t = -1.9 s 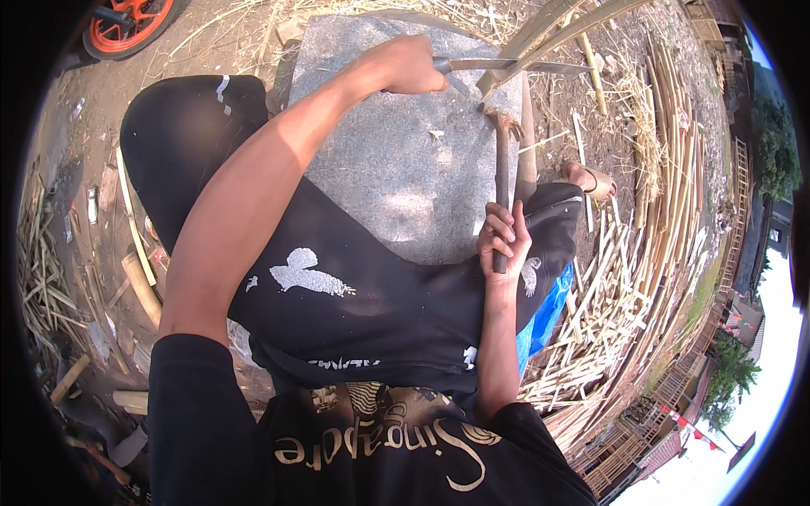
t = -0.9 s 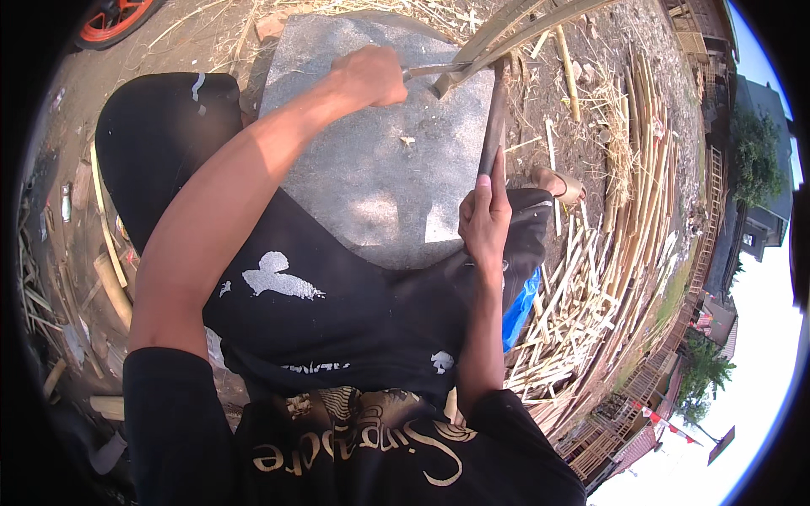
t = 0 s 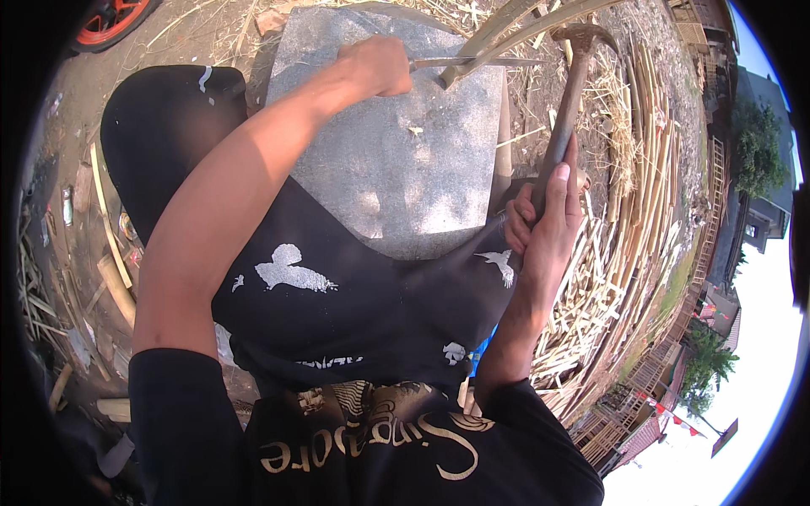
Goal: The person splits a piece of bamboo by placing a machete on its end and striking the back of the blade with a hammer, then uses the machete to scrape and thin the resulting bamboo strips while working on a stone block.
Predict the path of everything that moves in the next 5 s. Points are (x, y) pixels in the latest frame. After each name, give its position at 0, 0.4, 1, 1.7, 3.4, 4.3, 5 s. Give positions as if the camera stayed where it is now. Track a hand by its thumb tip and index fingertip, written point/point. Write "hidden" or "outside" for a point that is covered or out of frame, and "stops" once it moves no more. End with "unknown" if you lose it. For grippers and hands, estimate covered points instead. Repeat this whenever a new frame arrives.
machete with dark curved handle: (437, 62) (429, 64) (430, 92) (468, 97) outside (402, 68) (404, 74)
claw hammer: (563, 124) (499, 121) (493, 151) (468, 169) stops
split bamboo strip: (500, 23) (483, 36) (284, 93) (284, 93) hidden hidden hidden
split bamboo strip: (538, 28) (510, 41) (411, 273) (411, 273) (633, 255) hidden hidden
left hand: (384, 81)/(384, 76) (385, 83)/(382, 77) (385, 107)/(380, 101) (456, 129)/(427, 122) (468, 24)/(399, 50) (409, 100)/(381, 106) (415, 103)/(384, 116)
right hand: (571, 170)/(573, 142) (520, 159)/(530, 141) (487, 187)/(495, 169) (436, 187)/(458, 180) (651, 313)/(647, 315) (419, 155)/(432, 144) (411, 138)/(419, 131)

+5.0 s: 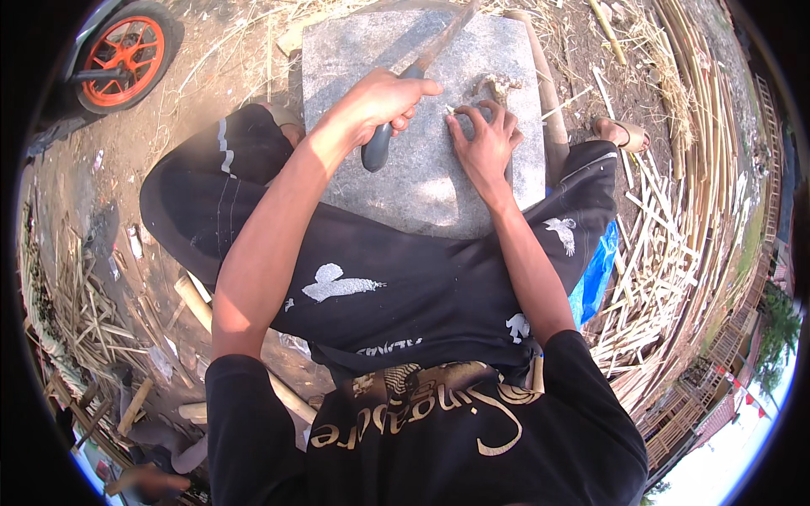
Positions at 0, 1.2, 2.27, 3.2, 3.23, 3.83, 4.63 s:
machete with dark curved handle: (421, 63) (422, 67) (423, 60) (425, 65) (423, 65) (431, 72) (445, 75)
small pale bamboo chip: (449, 111) (454, 112) (453, 105) (460, 108) (460, 110) (460, 116) (466, 107)
left hand: (440, 88)/(415, 107) (444, 91)/(414, 108) (445, 84)/(417, 104) (445, 89)/(416, 111) (445, 89)/(417, 111) (452, 98)/(421, 120) (454, 112)/(431, 125)
right hand: (454, 122)/(461, 114) (462, 115)/(463, 112) (470, 114)/(455, 102) (467, 110)/(466, 105) (466, 112)/(465, 107) (470, 122)/(471, 111) (478, 108)/(475, 101)

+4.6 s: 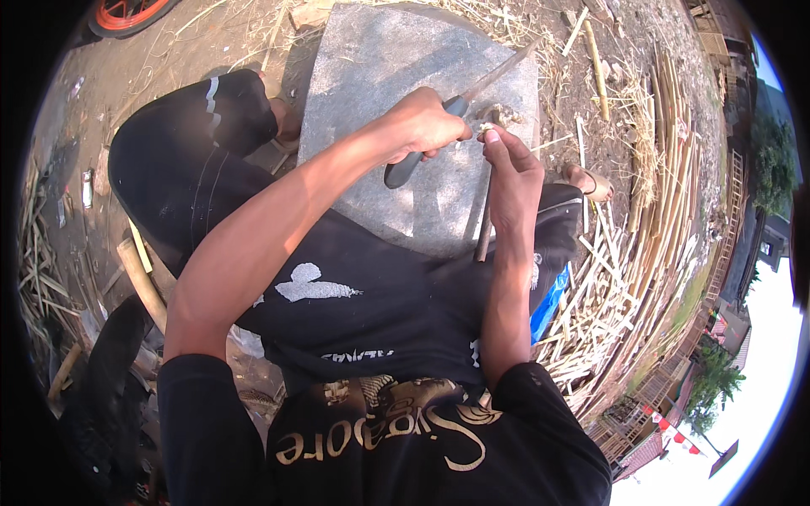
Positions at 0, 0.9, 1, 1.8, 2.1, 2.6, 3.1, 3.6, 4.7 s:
machete with dark curved handle: (468, 95) (468, 68) (471, 74) (479, 82) (486, 84) (480, 84) (470, 83) (464, 72) (469, 77)
small pale bamboo chip: (482, 132) (482, 126) (478, 128) (483, 135) (482, 137) (493, 143) (494, 144) (487, 133) (491, 141)
left hand: (465, 132)/(440, 139) (476, 119)/(458, 121) (474, 122)/(461, 126) (476, 132)/(471, 133) (478, 135)/(470, 136) (487, 137)/(480, 138) (487, 134)/(480, 136) (482, 127)/(475, 128) (492, 130)/(482, 131)
right hand: (490, 134)/(486, 127) (480, 138)/(488, 120) (476, 139)/(484, 122) (486, 141)/(486, 131) (489, 138)/(486, 133) (500, 141)/(493, 139) (501, 143)/(499, 142) (494, 137)/(499, 129) (503, 143)/(500, 133)

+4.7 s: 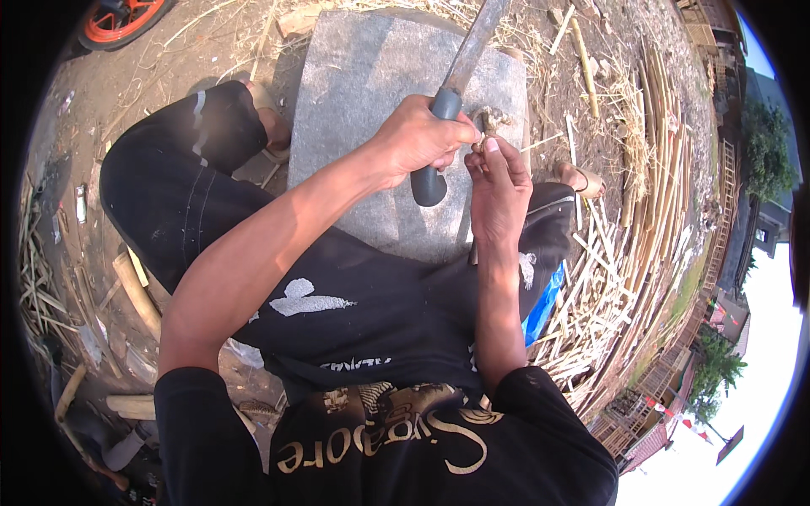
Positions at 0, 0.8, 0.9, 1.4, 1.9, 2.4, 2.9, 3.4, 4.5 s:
machete with dark curved handle: (456, 81) (458, 83) (448, 84) (445, 74) (428, 49) (466, 81) (470, 81) (464, 76) (434, 113)
claw hammer: (487, 126) (487, 126) (487, 126) (487, 126) (487, 126) (487, 126) (487, 126) (487, 126) (482, 174)
small pale bamboo chip: (480, 144) (485, 141) (485, 134) (485, 131) (477, 99) (492, 134) (497, 137) hidden hidden
left hand: (480, 134)/(471, 135) (486, 132)/(464, 138) (483, 121)/(466, 132) (485, 119)/(468, 123) (475, 90)/(460, 97) (491, 128)/(476, 136) (497, 142)/(485, 144) (491, 132)/(477, 133) (427, 145)/(405, 153)
right hand: (493, 145)/(489, 136) (485, 146)/(494, 142) (488, 141)/(495, 139) (480, 146)/(486, 144) (480, 160)/(481, 145) (487, 143)/(497, 127) (503, 142)/(501, 136) (692, 254)/(696, 246) (469, 186)/(483, 186)

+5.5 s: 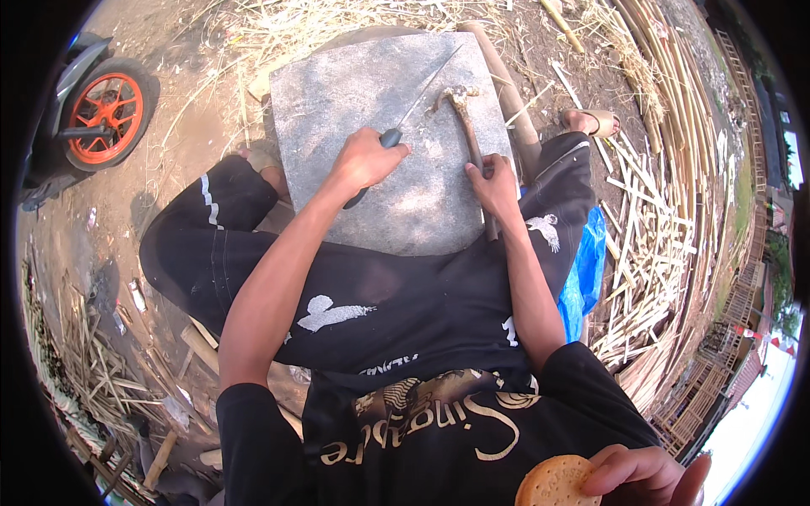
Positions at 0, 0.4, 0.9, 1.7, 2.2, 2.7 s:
machete with dark curved handle: (405, 118) (404, 119) (406, 119) (400, 127) (401, 130) (421, 120)
left hand: (409, 154)/(385, 170) (406, 152)/(381, 169) (405, 152)/(381, 168) (395, 164)/(369, 162) (390, 163)/(365, 166) unknown

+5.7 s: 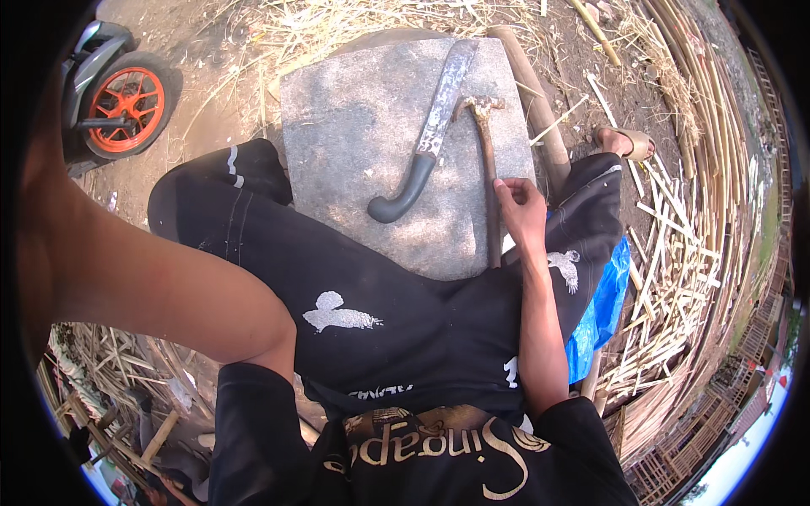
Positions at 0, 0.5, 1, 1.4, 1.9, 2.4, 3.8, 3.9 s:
black smartphone: hidden hidden hidden hidden (512, 474) (534, 469) (565, 423) (576, 422)
right hand: (498, 182)/(504, 187) (585, 286)/(583, 282) (472, 455)/(450, 465) (508, 424)/(487, 418) (530, 483)/(528, 463) (540, 475)/(540, 458) (574, 432)/(569, 411) (583, 436)/(583, 408)

